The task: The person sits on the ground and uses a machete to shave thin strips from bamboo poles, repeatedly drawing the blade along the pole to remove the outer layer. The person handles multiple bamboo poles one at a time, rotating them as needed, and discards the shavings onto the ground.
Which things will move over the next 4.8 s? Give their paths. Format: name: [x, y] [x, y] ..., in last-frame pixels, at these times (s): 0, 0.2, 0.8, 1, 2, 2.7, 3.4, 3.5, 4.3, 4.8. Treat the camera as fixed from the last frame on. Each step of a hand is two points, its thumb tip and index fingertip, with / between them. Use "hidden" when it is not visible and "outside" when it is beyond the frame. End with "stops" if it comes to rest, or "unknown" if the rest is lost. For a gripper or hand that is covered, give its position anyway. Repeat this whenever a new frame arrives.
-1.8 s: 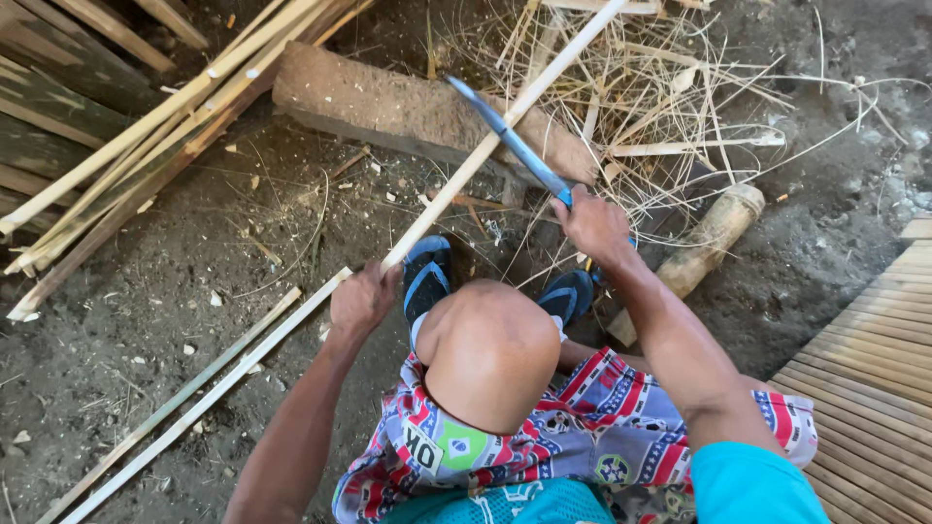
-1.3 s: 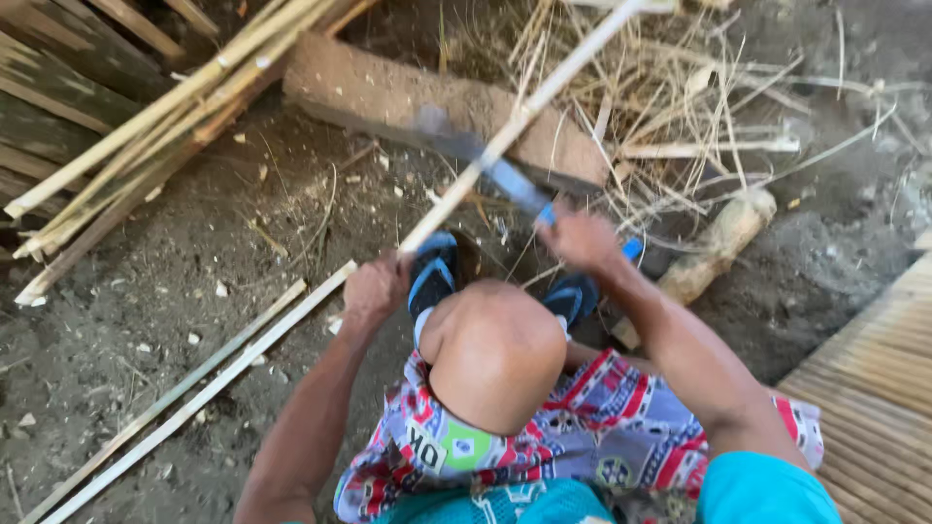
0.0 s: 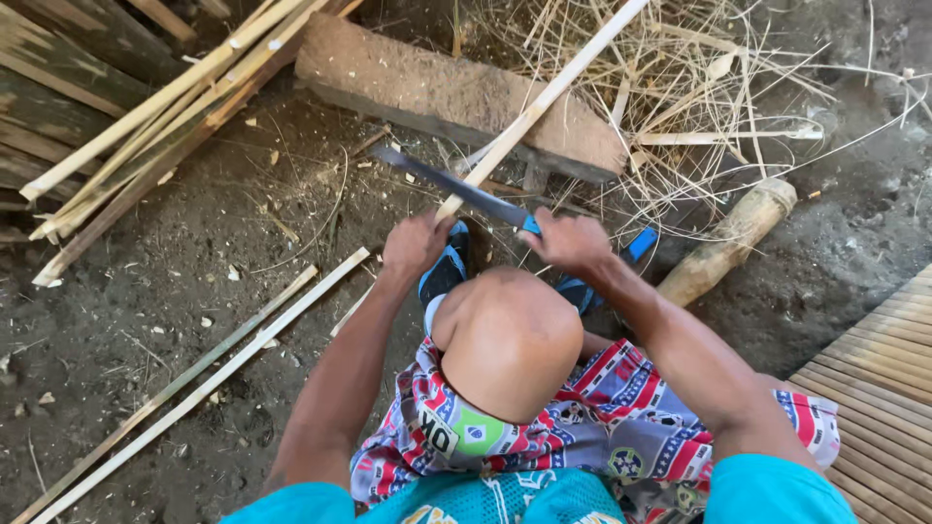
machete with blue handle: [473, 196] [547, 130] [546, 136] [483, 176] [560, 107] [440, 212] [548, 129] [536, 135] [540, 122] [557, 120]
long split bamboo strip: [481, 172] [469, 179] [454, 195] [463, 178] [409, 225] [429, 202] [403, 218] [415, 210] [397, 222] [396, 230]
left hand: [448, 215]/[433, 221] [430, 247]/[412, 247] [437, 235]/[419, 221] [469, 196]/[449, 188] [383, 283]/[369, 278] [425, 224]/[409, 228] [397, 251]/[372, 234] [433, 223]/[407, 217] [411, 229]/[390, 218] [424, 230]/[406, 220]
right hand: [525, 236]/[549, 224] [570, 184]/[596, 184] [571, 185]/[593, 190] [534, 215]/[559, 209] [578, 165]/[604, 173] [497, 249]/[520, 232] [574, 186]/[597, 187] [560, 193]/[583, 197] [562, 194]/[588, 191] [571, 203]/[596, 196]

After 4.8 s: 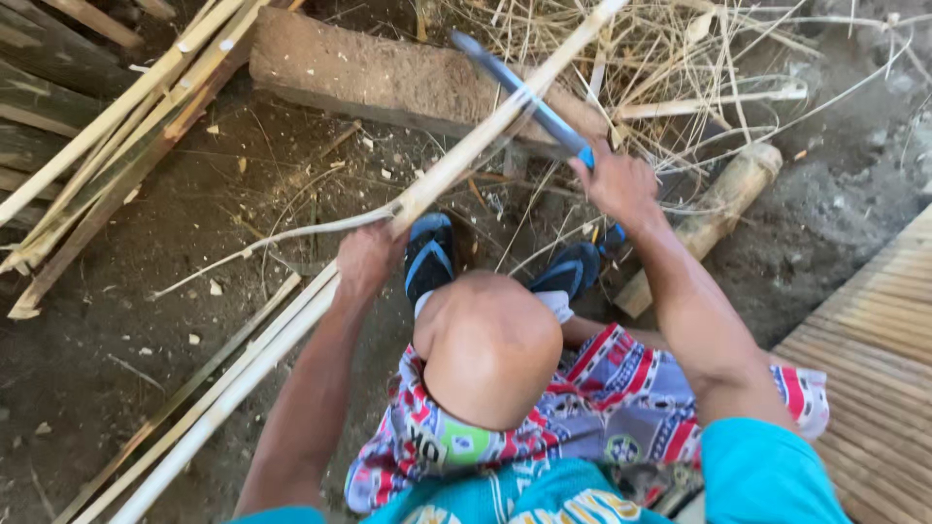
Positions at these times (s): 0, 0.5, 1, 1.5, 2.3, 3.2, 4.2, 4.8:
machete with blue handle: [536, 108] [543, 113] [534, 129] [528, 158] [536, 116] [553, 100] [540, 125] [545, 116]
long split bamboo strip: [382, 233] [377, 244] [382, 247] [378, 251] [385, 245] [406, 245] [407, 242] [396, 250]
left hand: [410, 232]/[391, 221] [408, 249]/[397, 243] [403, 268]/[403, 253] [384, 271]/[374, 262] [417, 257]/[402, 230] [421, 261]/[385, 236] [417, 248]/[395, 242] [395, 264]/[374, 260]
right hand: [557, 193]/[582, 183] [565, 191]/[589, 186] [559, 189]/[581, 178] [559, 193]/[585, 178] [564, 177]/[587, 160] [584, 163]/[605, 147] [561, 207]/[584, 204] [571, 174]/[594, 167]

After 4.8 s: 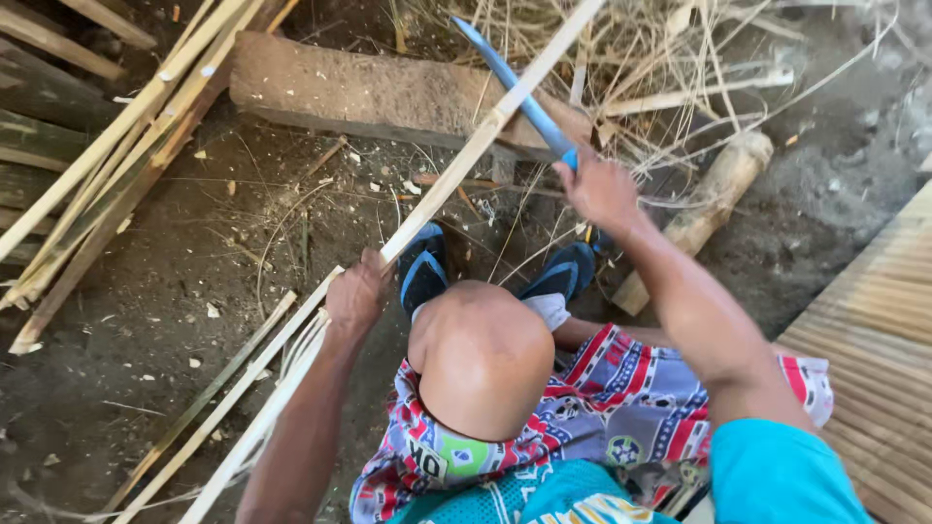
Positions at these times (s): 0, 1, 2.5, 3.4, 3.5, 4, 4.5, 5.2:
machete with blue handle: [527, 105] [481, 180] [466, 183] [523, 104] [478, 158] [499, 142] [586, 102] [581, 133]
long split bamboo strip: [390, 253] [427, 226] [408, 239] [407, 233] [409, 240] [421, 222] [428, 214] [416, 225]
bunch of thin bamboo shavings: hidden hidden hidden hidden hidden [470, 129] [482, 116] [493, 104]
left hand: [390, 267]/[369, 265] [441, 216]/[427, 201] [400, 251]/[389, 230] [414, 245]/[393, 237] [407, 247]/[390, 242] [440, 227]/[413, 214] [430, 185]/[422, 185] [436, 172]/[419, 153]
right hand: [558, 163]/[582, 153] [535, 213]/[556, 197] [524, 216]/[546, 196] [559, 162]/[583, 153] [545, 189]/[565, 183] [555, 186]/[581, 181] [587, 160]/[592, 174] [574, 186]/[566, 204]

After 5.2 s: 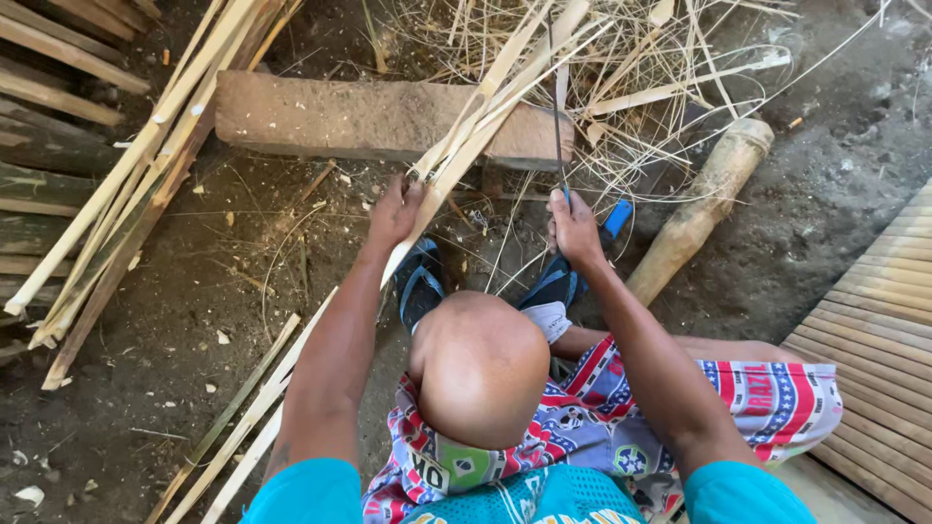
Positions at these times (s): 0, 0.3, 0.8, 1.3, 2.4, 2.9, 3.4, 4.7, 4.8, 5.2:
machete with blue handle: [559, 138] [593, 119] [628, 125] [574, 129] [586, 146] [540, 164] [575, 161] [574, 178] [575, 167] [539, 160]
long split bamboo strip: [408, 240] [417, 219] [429, 173] [419, 175] [396, 222] [407, 201] [390, 232] [390, 232] [390, 232] [495, 84]
bunch of thin bamboo shavings: [473, 116] [457, 81] [550, 92] [514, 100] [502, 100] [563, 101] hidden [621, 59] stops
left hand: [422, 188]/[405, 170] [427, 138]/[423, 135] [498, 130]/[490, 138] [488, 130]/[483, 129] [397, 189]/[392, 183] [466, 169]/[464, 169] unknown
right hand: [557, 192]/[552, 210] [578, 194]/[563, 211] [597, 212]/[581, 205] [574, 224]/[562, 235] [580, 203]/[560, 218] [549, 230]/[544, 251] [568, 233]/[554, 254] [562, 244]/[541, 263] [559, 250]/[541, 268] [548, 233]/[536, 256]

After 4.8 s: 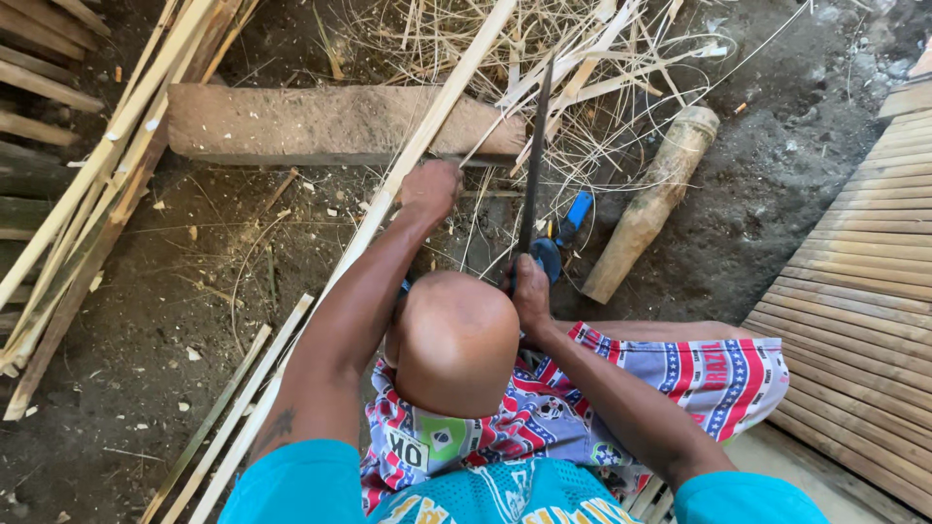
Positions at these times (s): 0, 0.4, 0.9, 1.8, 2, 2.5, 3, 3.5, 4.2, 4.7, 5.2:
machete with blue handle: [534, 172] [501, 167] [541, 141] [390, 217] [398, 181] [389, 205] [416, 171] [536, 82] [419, 169] [471, 158] [449, 170]
long split bamboo strip: [357, 247] [449, 95] [359, 250] [363, 280] [357, 289] [355, 286] [353, 289] [351, 280] [352, 275] [339, 298] [348, 296]
left hand: [455, 174]/[451, 176] [450, 158]/[441, 161] [373, 225]/[354, 197] [375, 245]/[373, 243] [372, 248]/[369, 246] [372, 253]/[367, 252] [373, 252]/[366, 259] [361, 262]/[357, 273] [366, 257]/[363, 264] [351, 285]/[348, 285] [358, 282]/[353, 274]
right hand: [525, 254]/[510, 273] [514, 238]/[505, 261] [530, 203]/[522, 216] [451, 236]/[477, 220] [453, 231]/[479, 215] [451, 231]/[477, 213] [469, 211]/[498, 205] [528, 140]/[551, 144] [480, 214]/[505, 195] [526, 183]/[553, 168] [499, 213]/[527, 200]

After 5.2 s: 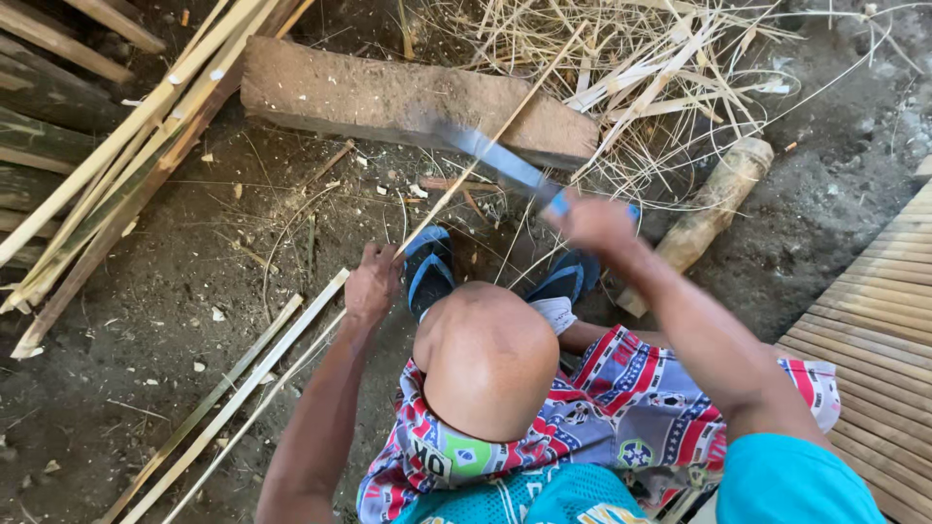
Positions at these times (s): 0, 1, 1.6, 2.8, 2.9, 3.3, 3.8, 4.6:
machete with blue handle: [507, 164] [669, 84] [483, 196] [615, 88] [563, 92] [510, 92] [492, 90] [504, 137]
long split bamboo strip: [379, 277] [362, 282] [383, 262] [332, 293] [337, 286] [307, 312] [161, 339] [275, 5]
left hand: [397, 262]/[393, 254] [386, 263]/[381, 247] [403, 241]/[400, 249] [370, 264]/[360, 246] [391, 254]/[383, 243] [380, 205]/[388, 194] [361, 193]/[337, 169] [363, 162]/[349, 155]
right hand: [552, 213]/[577, 206] [654, 142]/[668, 156] [522, 227]/[548, 210] [608, 163]/[631, 168] [589, 172]/[614, 168] [546, 156]/[569, 131] [522, 163]/[538, 149] [503, 190]/[520, 183]

